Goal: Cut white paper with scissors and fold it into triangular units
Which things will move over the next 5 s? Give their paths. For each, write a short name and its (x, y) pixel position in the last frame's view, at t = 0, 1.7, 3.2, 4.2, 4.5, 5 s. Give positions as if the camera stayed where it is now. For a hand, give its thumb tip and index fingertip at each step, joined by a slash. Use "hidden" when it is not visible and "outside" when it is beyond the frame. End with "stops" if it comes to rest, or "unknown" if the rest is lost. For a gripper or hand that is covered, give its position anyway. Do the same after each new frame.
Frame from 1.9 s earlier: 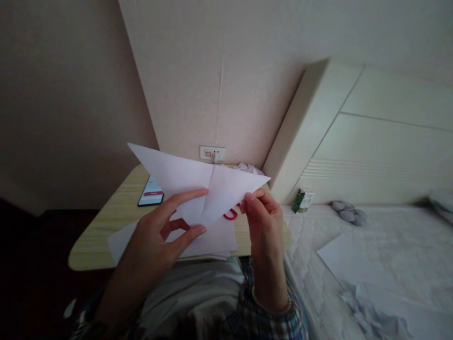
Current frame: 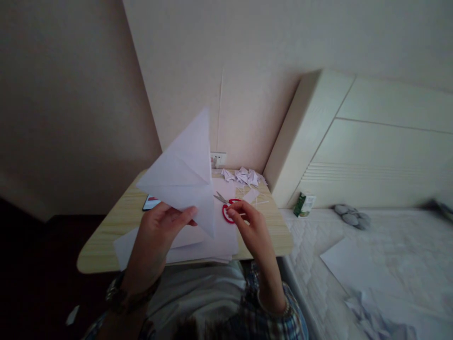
white paper folded into a triangle: (188, 177) (141, 190) (153, 182) (143, 186) stops
red-handled scissors: (229, 207) hidden (222, 248) (219, 248) stops
left hand: (201, 206)/(194, 209) (193, 207)/(186, 214) (198, 216)/(193, 225) (195, 218)/(190, 233) stops

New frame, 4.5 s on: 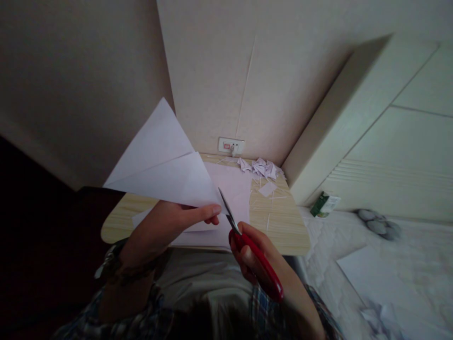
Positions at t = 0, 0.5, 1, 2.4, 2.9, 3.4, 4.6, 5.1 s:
white paper folded into a triangle: (166, 166) (167, 167) (190, 178) (197, 193) (203, 196) (209, 198) (223, 206) (235, 202)
red-handled scissors: (245, 243) (243, 243) (256, 211) (245, 215) (257, 220) (255, 229) hidden (229, 200)
left hand: (218, 206)/(212, 224) (219, 208)/(212, 224) (227, 225)/(220, 243) (200, 192)/(183, 169) (202, 191)/(204, 177) (208, 197)/(212, 180) (222, 208)/(210, 167) (221, 204)/(208, 175)
right hand: (241, 246)/(238, 254) (242, 247)/(238, 256) (248, 206)/(243, 216) (237, 208)/(233, 218) (252, 220)/(240, 220) (236, 233)/(241, 238) (227, 203)/(238, 222) (246, 199)/(245, 214)

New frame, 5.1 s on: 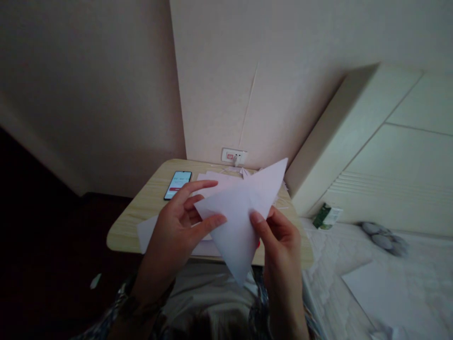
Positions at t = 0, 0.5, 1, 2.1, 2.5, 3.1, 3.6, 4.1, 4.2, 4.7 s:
white paper folded into a triangle: (239, 212) (240, 211) (247, 213) (239, 233) (234, 232) (237, 238) (232, 239) (236, 240) (233, 239) (226, 244)
left hand: (227, 215)/(215, 187) (227, 219)/(222, 194) (217, 208)/(216, 215) (225, 217)/(230, 223) (229, 221)/(230, 222) (230, 221)/(233, 228) (232, 223)/(234, 222) (228, 224)/(234, 231) (229, 223)/(234, 229) (235, 223)/(239, 230)
right hand: (250, 210)/(249, 224) (251, 216)/(250, 225) (252, 219)/(258, 236) (243, 220)/(245, 234) (238, 224)/(241, 241) (241, 219)/(242, 232) (239, 223)/(242, 240) (240, 220)/(242, 232) (240, 218)/(242, 231) (229, 226)/(235, 243)

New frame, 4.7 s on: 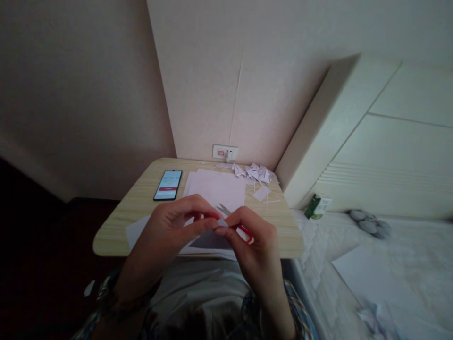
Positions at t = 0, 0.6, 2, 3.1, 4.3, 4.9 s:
white paper folded into a triangle: (211, 240) (216, 245) (207, 158) (155, 140) (165, 134) (168, 138)
red-handled scissors: (235, 221) (235, 221) (235, 221) (240, 216) (221, 243) (221, 243)
left hand: (220, 218)/(223, 224) (213, 217)/(214, 228) (212, 198)/(204, 185) (184, 188)/(173, 169) (205, 203)/(188, 165) (210, 204)/(190, 166)
right hand: (215, 222)/(221, 238) (217, 227)/(223, 239) (219, 222)/(222, 250) (240, 221)/(242, 217) (211, 237)/(212, 241) (212, 238)/(213, 241)

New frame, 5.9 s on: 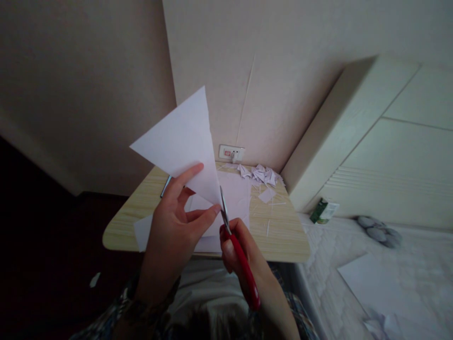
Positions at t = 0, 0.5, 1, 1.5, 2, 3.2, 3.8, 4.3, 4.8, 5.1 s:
white paper folded into a triangle: (185, 145) (184, 144) (182, 143) (182, 141) (185, 140) (173, 137) (197, 155) (228, 181) (205, 206) (214, 212)
red-handled scissors: (233, 244) (233, 243) (233, 241) (233, 243) (232, 243) (241, 223) (248, 213) (260, 230) stops
left hand: (223, 204)/(202, 167) (224, 205)/(202, 166) (223, 202)/(201, 165) (220, 200)/(201, 166) (220, 201)/(201, 166) (216, 200)/(194, 164) (213, 191)/(207, 172) (221, 207)/(224, 197) (195, 182)/(199, 167) (206, 195)/(204, 170)
right hand: (217, 237)/(224, 242) (225, 237)/(224, 245) (220, 236)/(226, 245) (223, 240)/(224, 247) (224, 237)/(222, 246) (236, 211)/(234, 230) (248, 216)/(246, 209) (241, 207)/(239, 179) (233, 237)/(205, 251) (253, 228)/(234, 222)

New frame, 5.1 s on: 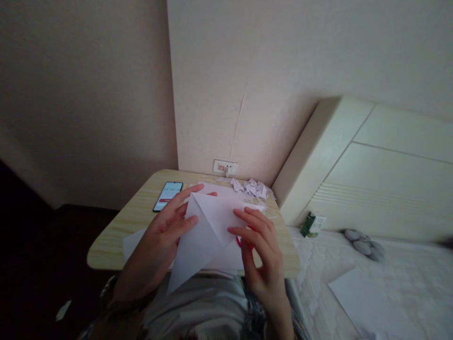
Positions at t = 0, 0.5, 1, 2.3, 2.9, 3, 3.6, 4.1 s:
white paper folded into a triangle: (209, 227) (218, 234) (224, 243) (223, 245) (240, 231) (235, 229) (216, 215) (222, 223)
left hand: (202, 210)/(201, 187) (215, 217)/(212, 199) (224, 230)/(225, 209) (208, 228)/(216, 231) (232, 254)/(238, 210) (227, 268)/(232, 205) (209, 217)/(217, 212) (219, 222)/(218, 233)
right hand: (244, 242)/(227, 236) (242, 245)/(241, 216) (247, 248)/(234, 230) (259, 226)/(261, 218) (258, 209)/(263, 196) (252, 200)/(257, 185) (249, 219)/(248, 208) (246, 221)/(247, 227)

